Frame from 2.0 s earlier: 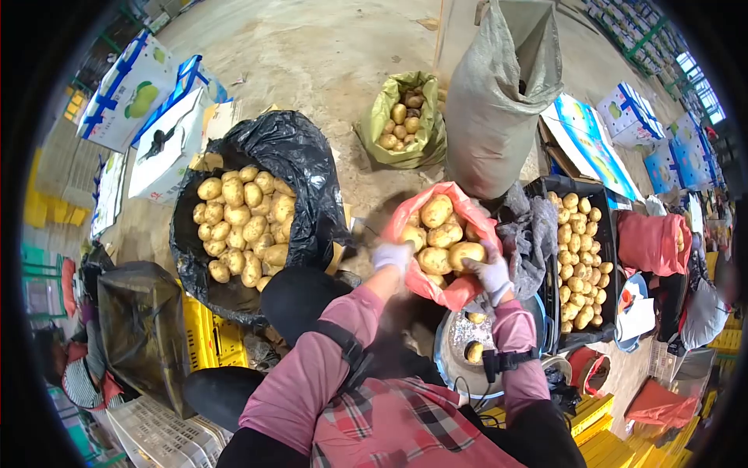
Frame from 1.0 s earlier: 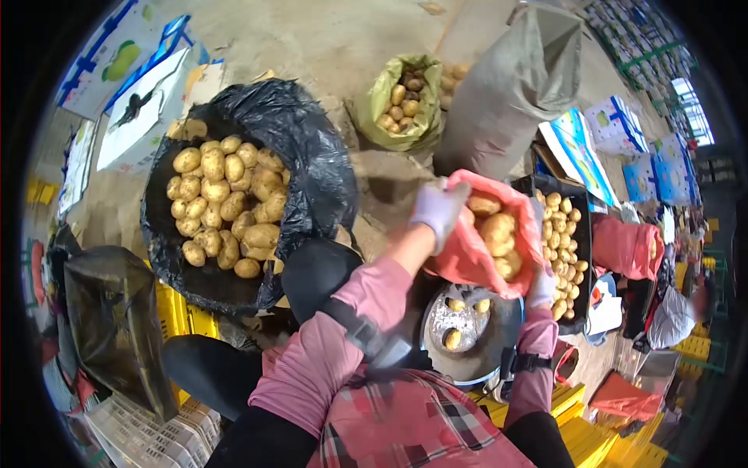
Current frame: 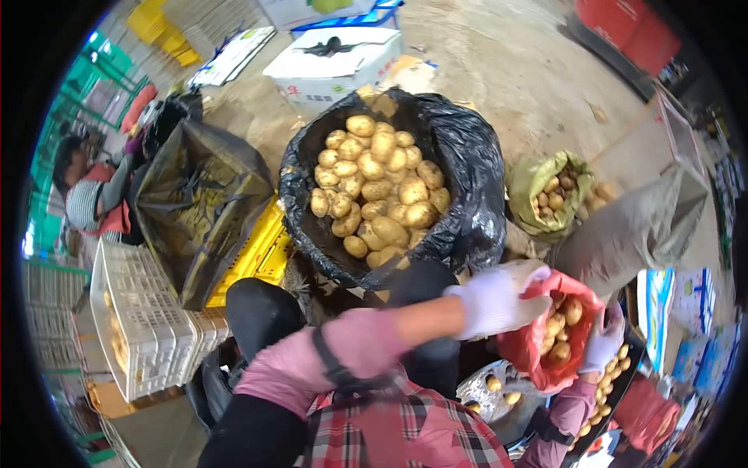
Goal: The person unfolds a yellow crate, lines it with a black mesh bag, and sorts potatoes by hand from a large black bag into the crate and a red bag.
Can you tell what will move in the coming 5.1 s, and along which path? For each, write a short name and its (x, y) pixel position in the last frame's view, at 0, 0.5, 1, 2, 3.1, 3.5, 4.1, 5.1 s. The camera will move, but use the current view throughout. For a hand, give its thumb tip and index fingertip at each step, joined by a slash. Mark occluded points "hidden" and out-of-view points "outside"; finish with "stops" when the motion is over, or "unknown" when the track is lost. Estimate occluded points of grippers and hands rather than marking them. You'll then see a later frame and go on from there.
red bag of potatoes: (549, 330) (489, 311) (489, 311) (489, 311) (567, 331) (530, 307) stops
round yellow potato: hidden hidden (288, 147) (269, 172) hidden hidden hidden hidden
large speckled potato: hidden hidden hidden (379, 156) (579, 335) hidden hidden hidden
left hand: (542, 297)/(541, 268) (266, 161)/(286, 159) (245, 167)/(265, 160) (249, 157)/(277, 156) (554, 361)/(556, 346) (317, 151)/(333, 146) (218, 175)/(237, 169) (330, 177)/(345, 171)
right hand: (598, 312)/(612, 303) (371, 141)/(391, 126) (294, 135)/(285, 120) (400, 170)/(383, 142) (571, 334)/(590, 323) (571, 271)/(581, 257) (365, 171)/(366, 154) (573, 282)/(588, 273)

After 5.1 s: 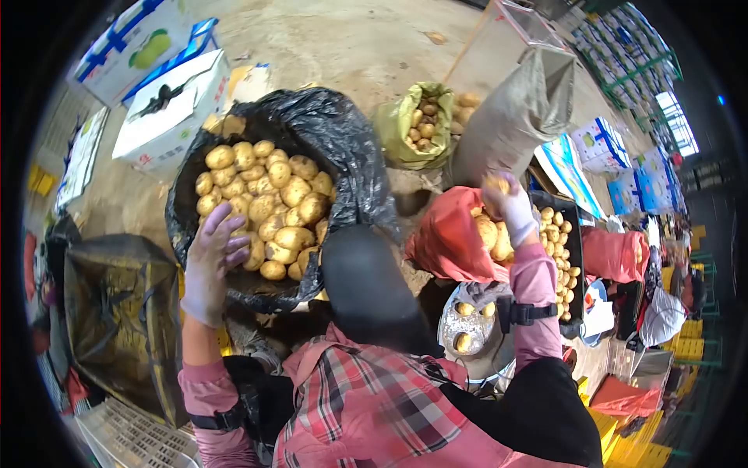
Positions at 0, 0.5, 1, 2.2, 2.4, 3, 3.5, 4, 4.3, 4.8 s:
yellow potato: (496, 188) (497, 209) hidden hidden hidden hidden hidden hidden hidden hidden
smooth oval potato: hidden hidden hidden (145, 256) (154, 259) (110, 278) hidden hidden hidden hidden
round potato with dark spots: hidden hidden hidden hidden hidden hidden hidden (152, 216) (128, 261) (116, 296)
left hand: (219, 222)/(229, 207) (217, 223)/(223, 217) (113, 255)/(124, 234) (153, 264)/(145, 224) (174, 268)/(150, 226) (126, 276)/(108, 265) (129, 303)/(120, 298) (162, 254)/(153, 241) (184, 257)/(152, 225) (179, 280)/(133, 235)
right hand: (481, 188)/(490, 174) (470, 214)/(479, 212) (299, 155)/(302, 139) (154, 263)/(148, 218) (155, 246)/(159, 218) (185, 167)/(185, 176) (262, 170)/(280, 163) (189, 215)/(171, 188) (168, 257)/(152, 207) (152, 252)/(148, 224)

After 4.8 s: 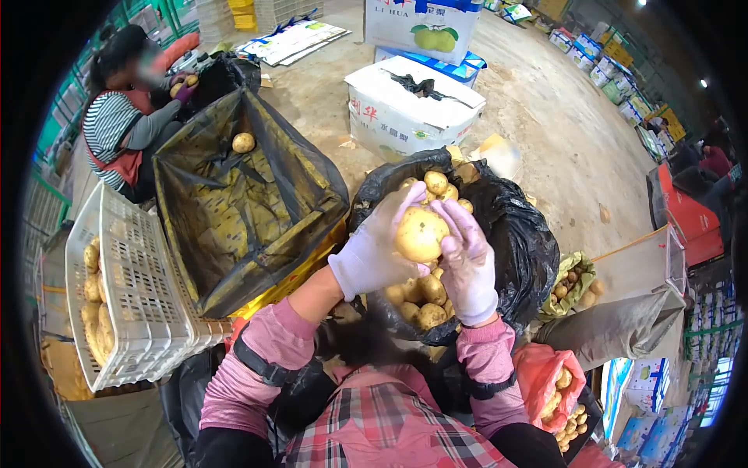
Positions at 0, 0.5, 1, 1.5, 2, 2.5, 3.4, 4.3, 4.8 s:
round potato with dark spots: (421, 234) (287, 217) (308, 207) (333, 196) hidden hidden hidden hidden hidden
speckled oval potato: hidden hidden hidden (454, 212) (437, 218) (331, 201) (411, 241) (427, 254) hidden
oval yellow potato: hidden hidden hidden hidden hidden hidden (463, 225) (474, 245) (450, 261)
left hand: (429, 266)/(429, 197) (284, 199)/(277, 203) (345, 206)/(327, 174) (429, 218)/(419, 201) (445, 206)/(444, 182) (318, 168)/(327, 160) (424, 193)/(439, 210) (459, 221)/(472, 219) (444, 216)/(452, 215)
right hand: (450, 234)/(444, 205) (521, 206)/(510, 198) (454, 209)/(461, 193) (475, 197)/(459, 175) (449, 224)/(449, 182) (404, 185)/(421, 179) (471, 222)/(469, 200) (482, 261)/(491, 217) (445, 281)/(450, 237)

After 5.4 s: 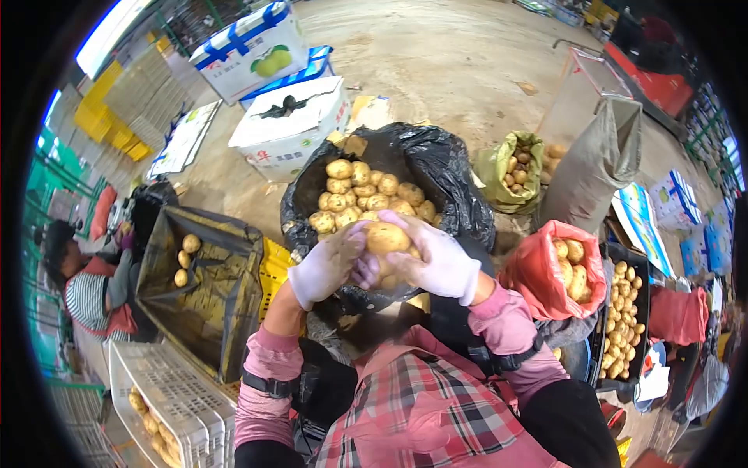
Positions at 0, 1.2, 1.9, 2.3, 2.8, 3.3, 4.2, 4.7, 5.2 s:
speckled oval potato: hidden (364, 291) (260, 263) (213, 248) stops
oval yellow potato: (387, 239) (451, 276) hidden hidden hidden hidden hidden hidden hidden
potato with brown patches: hidden hidden hidden hidden hidden (297, 249) (277, 334) (281, 338) (404, 248)
left hand: (359, 234)/(374, 226) (440, 290)/(438, 289) (362, 288)/(359, 273) (314, 228)/(294, 213) (244, 250)/(248, 243) (279, 256)/(310, 256) (286, 348)/(255, 317) (273, 341)/(267, 322) (311, 305)/(317, 290)
right hand: (391, 260)/(385, 214) (467, 286)/(446, 263) (646, 269)/(638, 267) (472, 164)/(458, 158) (335, 236)/(339, 237) (299, 274)/(284, 219) (292, 331)/(279, 307) (292, 343)/(278, 318) (392, 273)/(398, 241)

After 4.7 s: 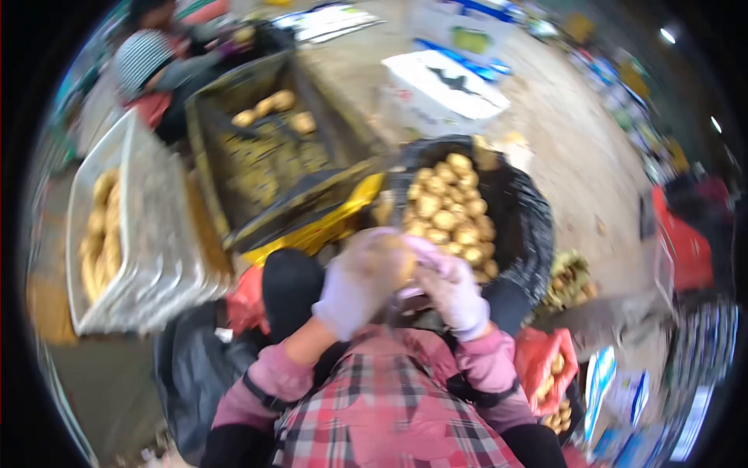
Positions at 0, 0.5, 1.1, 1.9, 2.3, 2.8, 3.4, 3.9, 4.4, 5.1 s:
potato with brown patches: (395, 262) (532, 275) hidden hidden hidden hidden hidden hidden hidden hidden
large oblong potato: (477, 260) (477, 260) (477, 260) (472, 220) (467, 191) (475, 195) (461, 189) (457, 185) (450, 196) (415, 171)
left hand: (394, 260)/(389, 237) (409, 252)/(412, 243) (457, 191)/(457, 184) (427, 172)/(421, 162) (444, 197)/(432, 161) (463, 213)/(454, 166) (430, 195)/(429, 182) (432, 174)/(438, 167) (424, 180)/(429, 185) (402, 147)/(401, 151)
right hand: (408, 276)/(399, 243) (517, 285)/(531, 267) (585, 330)/(589, 326) (436, 259)/(441, 251) (470, 205)/(459, 196) (489, 198)/(472, 191) (480, 202)/(470, 182) (463, 207)/(479, 174) (448, 225)/(474, 184) (446, 197)/(451, 174)

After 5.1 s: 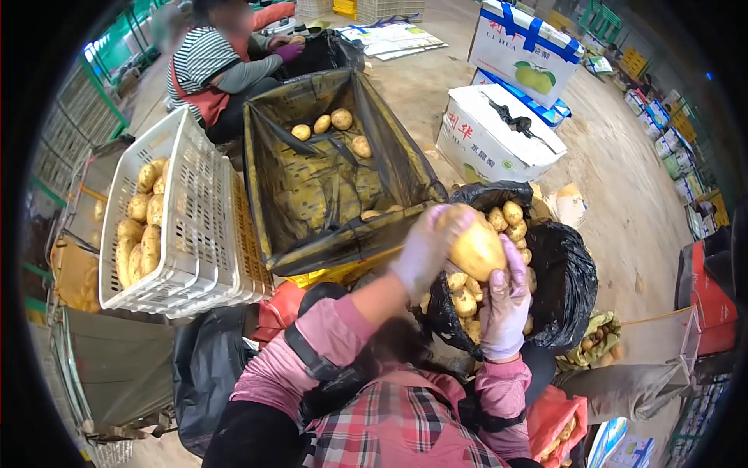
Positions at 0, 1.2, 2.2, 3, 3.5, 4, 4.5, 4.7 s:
yellow crate lined with black mesh: (337, 173) (337, 173) (355, 170) (349, 187) stops
large oblong potato: (472, 242) (394, 204) stops
large dirt-marked potato: hidden hidden (526, 284) (459, 292) (454, 298) (480, 301) stops
left hand: (461, 210)/(459, 208) (377, 214)/(385, 195) (438, 223)/(439, 217) (464, 288)/(462, 266) (460, 289)/(458, 274) (483, 298)/(484, 277) (472, 313)/(482, 281) (472, 319)/(485, 282)
right hand: (498, 271)/(507, 243) (457, 252)/(458, 240) (530, 297)/(534, 259) (465, 316)/(477, 274) (463, 325)/(480, 282) (485, 332)/(507, 288) (468, 333)/(496, 296) (477, 336)/(498, 301)

